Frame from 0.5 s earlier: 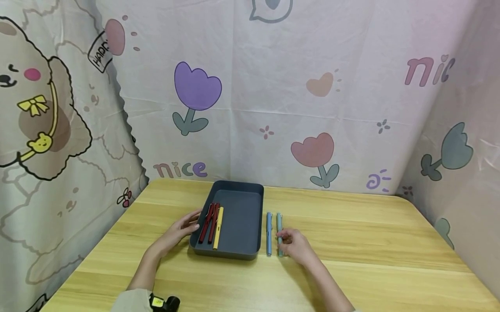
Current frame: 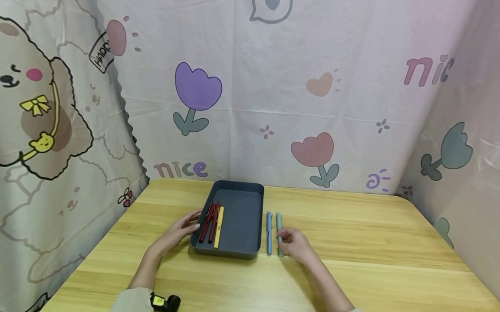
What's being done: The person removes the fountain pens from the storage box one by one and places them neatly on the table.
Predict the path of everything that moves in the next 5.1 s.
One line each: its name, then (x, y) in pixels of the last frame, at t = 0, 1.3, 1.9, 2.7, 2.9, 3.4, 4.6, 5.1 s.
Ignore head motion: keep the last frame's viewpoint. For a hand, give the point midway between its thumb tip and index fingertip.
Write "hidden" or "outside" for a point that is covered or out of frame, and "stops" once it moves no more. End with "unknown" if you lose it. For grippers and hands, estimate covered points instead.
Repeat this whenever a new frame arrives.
right hand: (272, 243) (268, 233) (240, 226) (215, 229) (211, 231) (209, 233) (210, 238) (212, 236)

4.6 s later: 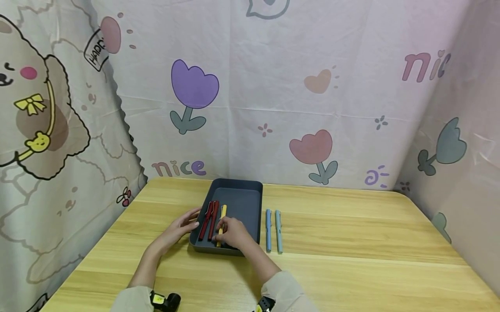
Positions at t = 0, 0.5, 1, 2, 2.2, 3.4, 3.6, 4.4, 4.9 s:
yellow fountain pen: (221, 225) (222, 224) (223, 223) (223, 222) (224, 221) (233, 220) (237, 219) (253, 217) (263, 217)
right hand: (209, 237) (212, 234) (213, 230) (213, 227) (213, 226) (225, 227) (228, 226) (245, 224) (256, 224)

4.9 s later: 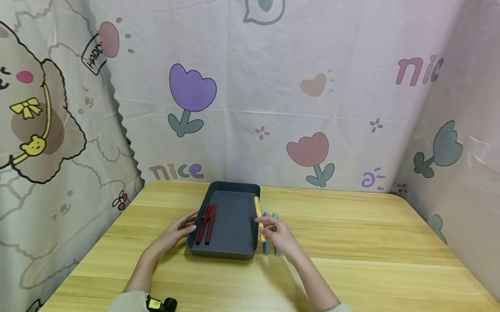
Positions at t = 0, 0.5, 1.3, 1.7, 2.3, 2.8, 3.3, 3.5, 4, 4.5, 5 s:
yellow fountain pen: (260, 219) (268, 220) (280, 221) (285, 223) (288, 226) (286, 229) stops
right hand: (253, 226) (260, 227) (274, 228) (279, 230) (281, 233) (281, 237) (281, 238) (281, 239) stops

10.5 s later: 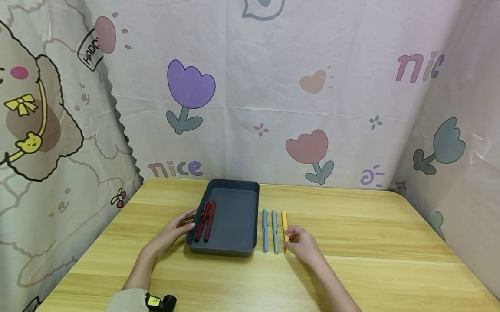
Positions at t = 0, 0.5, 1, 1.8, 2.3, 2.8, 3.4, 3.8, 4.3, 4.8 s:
right hand: (280, 242) (280, 241) (276, 235) (237, 227) (216, 227) (202, 230) (198, 229) (199, 231) (200, 233) (203, 231)

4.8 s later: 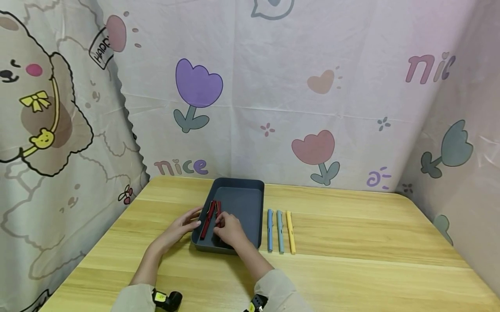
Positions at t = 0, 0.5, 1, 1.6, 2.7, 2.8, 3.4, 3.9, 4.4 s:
red fountain pen: (219, 220) (220, 219) (219, 219) (221, 219) (225, 216) (226, 216) (231, 216) (236, 216) (248, 216)
right hand: (209, 229) (209, 226) (208, 226) (210, 224) (218, 221) (219, 221) (223, 222) (230, 223) (242, 224)

